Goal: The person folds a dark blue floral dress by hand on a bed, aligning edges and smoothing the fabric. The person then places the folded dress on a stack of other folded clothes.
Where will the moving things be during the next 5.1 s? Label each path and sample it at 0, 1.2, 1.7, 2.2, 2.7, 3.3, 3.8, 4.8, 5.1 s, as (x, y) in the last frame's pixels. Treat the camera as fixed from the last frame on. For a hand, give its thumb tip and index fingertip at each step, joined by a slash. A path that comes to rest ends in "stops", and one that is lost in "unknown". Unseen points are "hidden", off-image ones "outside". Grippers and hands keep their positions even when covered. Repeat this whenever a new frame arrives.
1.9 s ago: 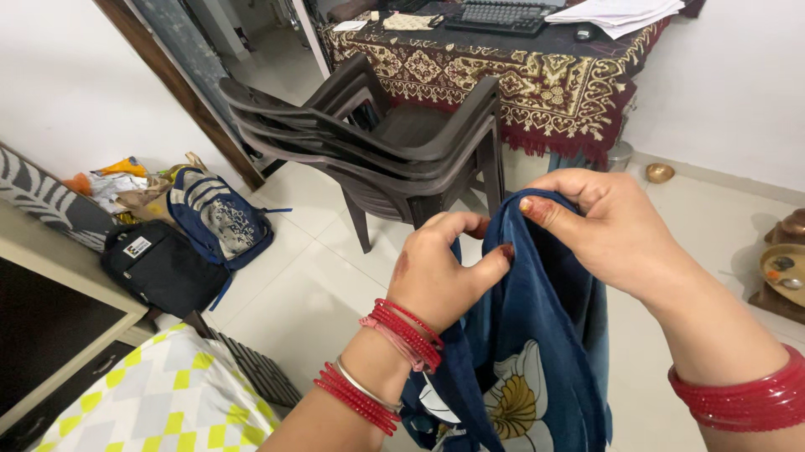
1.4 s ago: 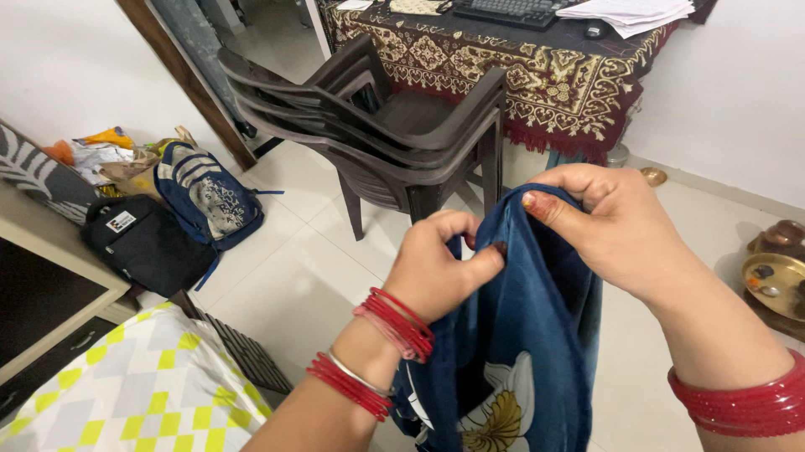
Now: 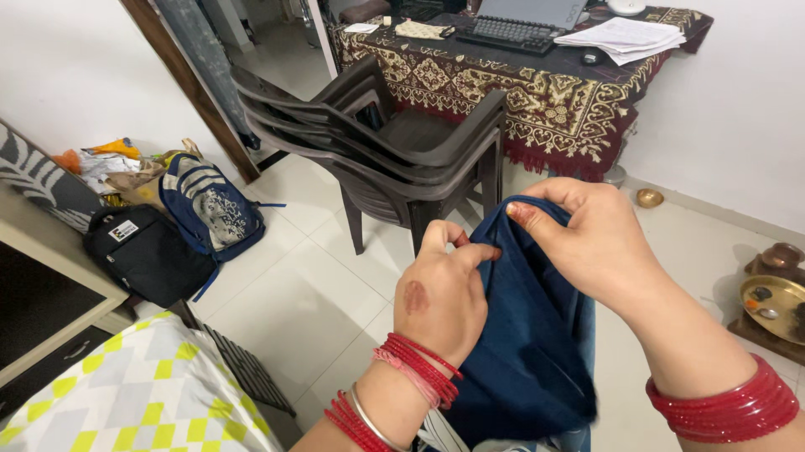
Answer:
dark blue floral dress: (528, 345) (525, 346) (503, 347) (501, 357) (478, 332) (480, 261) (411, 313) (441, 291) (443, 292)
left hand: (469, 264)/(493, 254) (500, 243)/(484, 234) (481, 251)/(467, 242) (476, 242)/(471, 243) (419, 178)/(417, 179) (204, 63)/(213, 77) (249, 79)/(253, 90) (366, 65)/(363, 77) (373, 74)/(368, 84)
right hand: (515, 208)/(518, 208) (513, 220)/(516, 214) (509, 232)/(508, 232) (511, 261)/(506, 260) (552, 304)/(541, 305) (635, 244)/(650, 224) (550, 368)/(555, 377) (453, 389)/(444, 346) (445, 353)/(465, 322)

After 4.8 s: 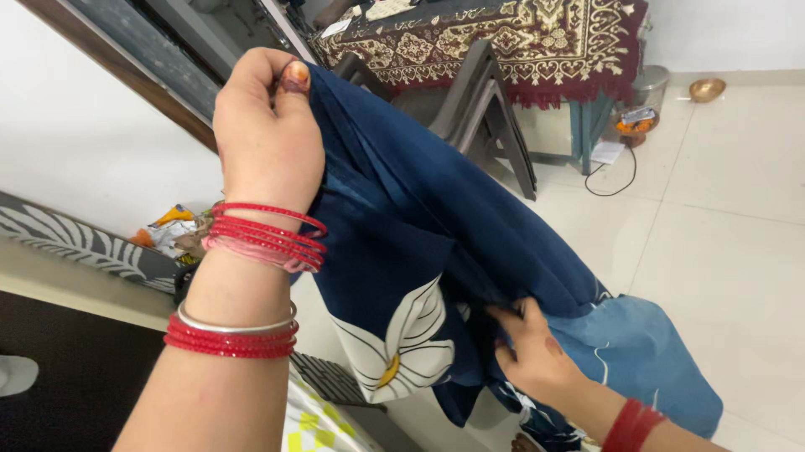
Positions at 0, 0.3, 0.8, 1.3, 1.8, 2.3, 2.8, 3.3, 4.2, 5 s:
dark blue floral dress: (453, 257) (454, 257) (448, 258) (450, 255) (451, 257) (445, 261) (449, 277) (426, 295) (440, 305) (434, 237)
left hand: (297, 67)/(301, 80) (301, 74)/(302, 84) (289, 78)/(291, 91) (301, 79)/(304, 91) (299, 78)/(302, 90) (301, 85)/(300, 95) (274, 157)/(271, 153) (267, 165)/(267, 155) (253, 199)/(250, 189) (201, 181)/(215, 168)
right hand: (505, 349)/(487, 310) (488, 316)/(503, 281) (512, 299)/(506, 293) (498, 291)/(529, 241) (509, 314)/(506, 300) (489, 331)/(492, 318) (628, 229)/(637, 224) (601, 296)/(595, 280) (628, 252)/(625, 240) outside

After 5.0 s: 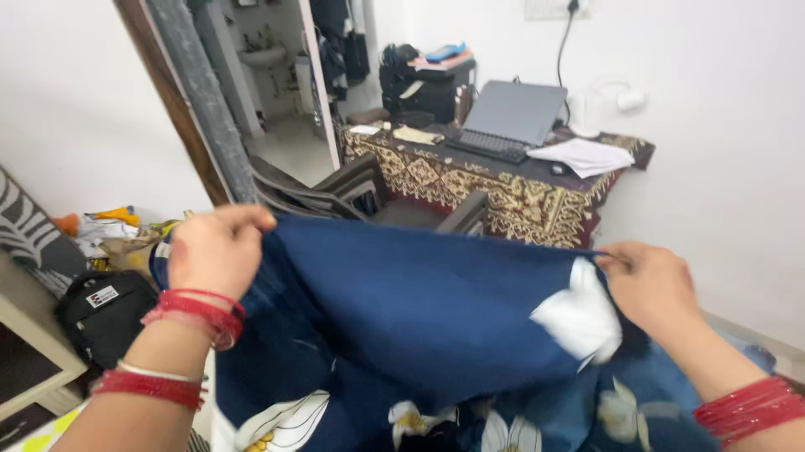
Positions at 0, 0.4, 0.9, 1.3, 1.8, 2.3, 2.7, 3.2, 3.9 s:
dark blue floral dress: (434, 339) (431, 323) (427, 367) (420, 384) (491, 417) (498, 419) (492, 422) (494, 416) (491, 415)
left hand: (256, 212)/(272, 206) (227, 203)/(244, 208) (240, 261)/(257, 255) (265, 298)/(260, 288) (477, 317)/(483, 304) (486, 352)/(485, 348) (494, 380)/(471, 382) (483, 364)/(474, 361) (478, 355)/(468, 352)
right hand: (669, 192)/(679, 194) (621, 241)/(622, 236) (595, 275)/(596, 267) (557, 284)/(546, 288) (498, 332)/(486, 330) (508, 340)/(494, 341) (501, 345)/(492, 350) (505, 337)/(495, 339) (528, 319)/(518, 321)

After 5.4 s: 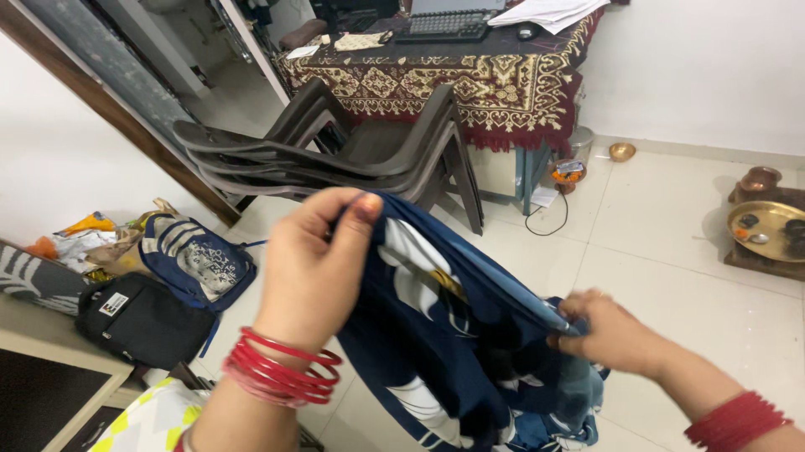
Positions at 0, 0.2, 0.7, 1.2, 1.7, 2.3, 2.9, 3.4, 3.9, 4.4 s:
dark blue floral dress: (459, 333) (455, 325) (445, 328) (445, 318) (445, 325) (432, 334) (440, 350) (439, 312) (435, 278) (416, 288)
left hand: (372, 203)/(376, 211) (336, 187)/(341, 191) (338, 182)/(343, 186) (364, 165)/(364, 169) (379, 181)/(378, 188) (341, 194)/(336, 192) (311, 248)/(309, 238) (303, 219)/(303, 210) (218, 192)/(232, 182) (215, 226)/(227, 218)
right hand: (549, 337)/(555, 325) (575, 311)/(574, 310) (558, 311)/(568, 320) (544, 347)/(536, 342) (500, 356)/(487, 331) (521, 336)/(515, 325) (600, 323)/(606, 324) (600, 240)/(589, 231) (607, 81)/(598, 84) (568, 127)/(556, 119)

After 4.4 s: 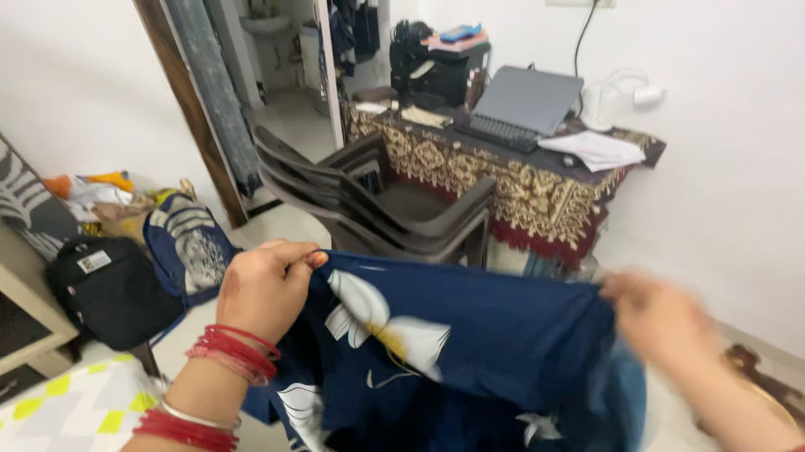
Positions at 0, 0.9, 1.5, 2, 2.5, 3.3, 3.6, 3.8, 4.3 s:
dark blue floral dress: (453, 358) (491, 400) (500, 410) (493, 409) (501, 413) (477, 394) (476, 388) (458, 384) (437, 382)
left hand: (305, 241)/(315, 237) (461, 311)/(465, 281) (501, 345)/(485, 340) (495, 347)/(492, 349) (499, 341)/(496, 328) (448, 242)/(443, 242) (434, 228)/(429, 226) (424, 211)/(421, 213) (412, 193)/(410, 199)
right hand: (616, 264)/(606, 254) (526, 298)/(509, 310) (512, 326)/(495, 339) (510, 326)/(495, 337) (513, 325)/(499, 337) (537, 382)/(538, 383) (563, 370)/(554, 375) (536, 408)/(528, 412) outside/(491, 446)

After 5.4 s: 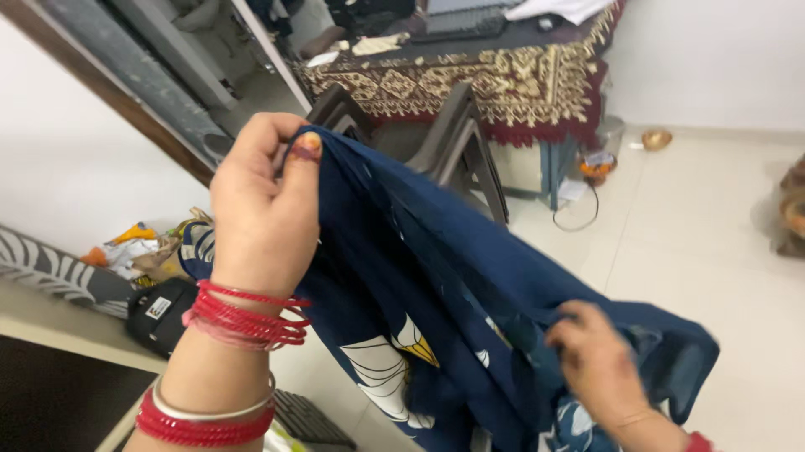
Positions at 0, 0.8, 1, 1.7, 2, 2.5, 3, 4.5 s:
dark blue floral dress: (453, 308) (431, 320) (462, 329) (476, 348) (470, 354) (488, 387) (497, 387) (508, 307)
left hand: (321, 134)/(322, 137) (293, 179)/(289, 177) (307, 212)/(302, 205) (324, 261)/(320, 254) (304, 285)/(300, 275) (462, 314)/(457, 302) (483, 328)/(471, 322) (309, 165)/(310, 168)
right hand: (570, 347)/(555, 339) (544, 338)/(550, 335) (612, 308)/(623, 305) (661, 295)/(654, 284) (642, 267)/(634, 263) (471, 306)/(471, 303) (493, 306)/(483, 307) (712, 282)/(735, 241)

